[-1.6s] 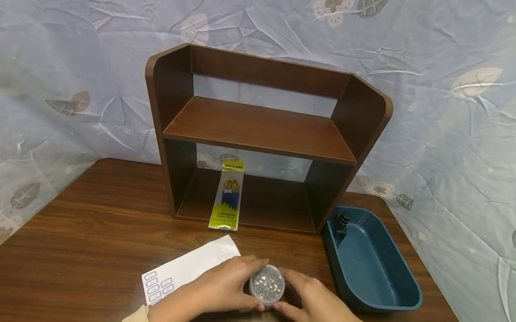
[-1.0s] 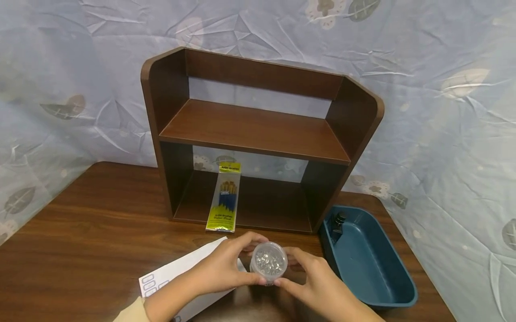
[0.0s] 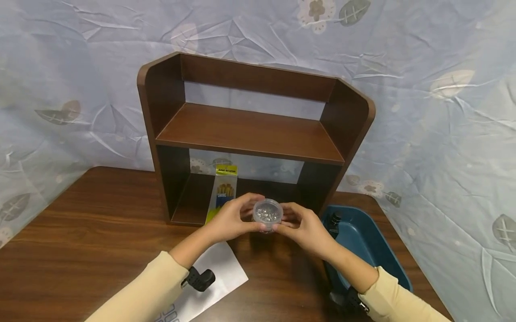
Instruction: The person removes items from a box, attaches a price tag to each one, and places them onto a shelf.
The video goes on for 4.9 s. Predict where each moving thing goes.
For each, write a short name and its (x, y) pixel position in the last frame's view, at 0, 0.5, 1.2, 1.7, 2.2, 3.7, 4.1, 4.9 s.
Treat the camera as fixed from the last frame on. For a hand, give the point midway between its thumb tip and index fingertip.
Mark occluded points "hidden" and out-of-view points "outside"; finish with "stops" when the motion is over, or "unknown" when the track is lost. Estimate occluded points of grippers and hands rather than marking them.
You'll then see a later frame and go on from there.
clear round container of metal pins: (268, 214) (268, 205) (269, 201) stops
left hand: (264, 213) (265, 202) (267, 200) (267, 200) (266, 199) (260, 193) (269, 199) (297, 227)
right hand: (274, 217) (272, 207) (270, 205) (271, 204) (271, 204) (282, 212) (297, 221) (339, 231)

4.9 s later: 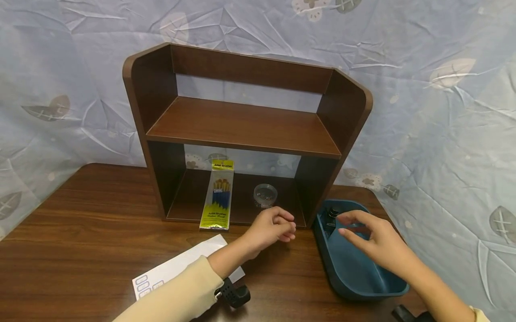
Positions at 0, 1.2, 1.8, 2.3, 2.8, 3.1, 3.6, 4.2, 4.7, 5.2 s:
small black ink bottle: (331, 220) (331, 220) (332, 218) (332, 218) (334, 219) (338, 219) (344, 219) (331, 226) (314, 234) (294, 252)
left hand: (293, 223) (329, 252) (329, 253) (329, 253) (329, 253) (329, 253) (329, 253) (324, 252) (289, 243) (254, 240)
right hand: (336, 226) (334, 219) (329, 217) (331, 217) (334, 217) (339, 215) (347, 211) (334, 218) (318, 226) (295, 246)

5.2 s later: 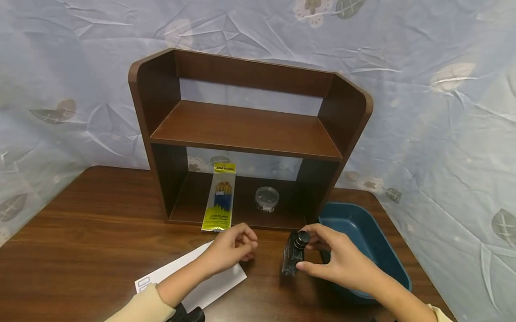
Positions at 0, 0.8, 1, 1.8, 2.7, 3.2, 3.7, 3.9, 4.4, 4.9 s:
small black ink bottle: (295, 253) (268, 273) (265, 275) (262, 278) (260, 278) stops
white sheet of price labels: (200, 286) (200, 286) (200, 286) (194, 277) (193, 278) (192, 281) (197, 274) (205, 265) (237, 230) (262, 212)
small blue-bordered price sticker: (160, 286) (160, 286) (160, 286) (160, 287) (160, 287) (158, 293) (162, 286) (172, 281) (197, 256) (219, 234)
left hand: (256, 242) (203, 242) (198, 247) (191, 260) (192, 259) (192, 258) (200, 249) (205, 241) (216, 216) (234, 198)
right hand: (297, 247) (269, 266) (265, 269) (263, 272) (261, 272) (255, 272) (254, 272) (254, 272) (269, 250) (274, 224)

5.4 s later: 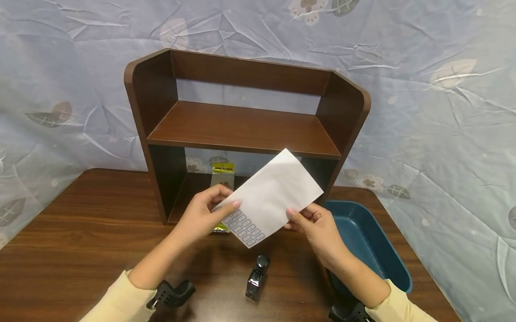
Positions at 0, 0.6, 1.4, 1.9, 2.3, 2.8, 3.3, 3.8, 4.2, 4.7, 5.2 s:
white sheet of price labels: (268, 199) (265, 195) (248, 210) (254, 214) (253, 217) (256, 217) (252, 218) (252, 218) (251, 218) (250, 217) (241, 219)
small blue-bordered price sticker: (238, 214) (239, 196) (244, 202) (254, 206) (257, 208) stops
left hand: (237, 203) (235, 201) (240, 207) (251, 208) (255, 209) (257, 208) (255, 210) (255, 210) (256, 210) (254, 209) (236, 213)
right hand: (285, 210) (283, 209) (272, 216) (262, 205) (261, 209) (263, 209) (263, 210) stops

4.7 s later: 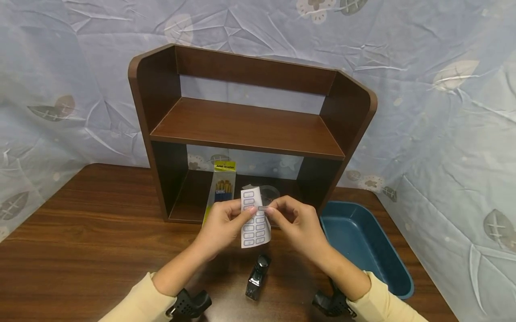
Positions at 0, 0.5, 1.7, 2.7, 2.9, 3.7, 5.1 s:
white sheet of price labels: (256, 218) (247, 220) (202, 283) (197, 290) (190, 283) stops
small blue-bordered price sticker: (263, 208) (264, 209) (278, 211) (277, 212) (277, 213) (277, 224) (278, 234)
left hand: (257, 209) (238, 212) (164, 261) (155, 265) (161, 258) (243, 264) (260, 269)
right hand: (267, 212) (267, 213) (282, 214) (281, 215) (282, 217) (281, 227) (282, 237)

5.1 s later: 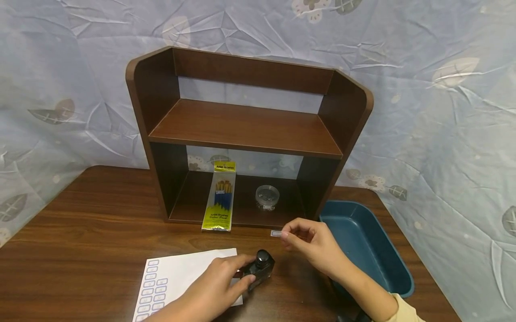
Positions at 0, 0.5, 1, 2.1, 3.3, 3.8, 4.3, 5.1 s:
small blue-bordered price sticker: (277, 233) (278, 239) (275, 254) (258, 272) stops
left hand: (259, 268) (256, 260) (255, 258) (257, 261) stops
right hand: (280, 236) (283, 242) (279, 256) (263, 275) (263, 274) (263, 272) (264, 272) (264, 261)

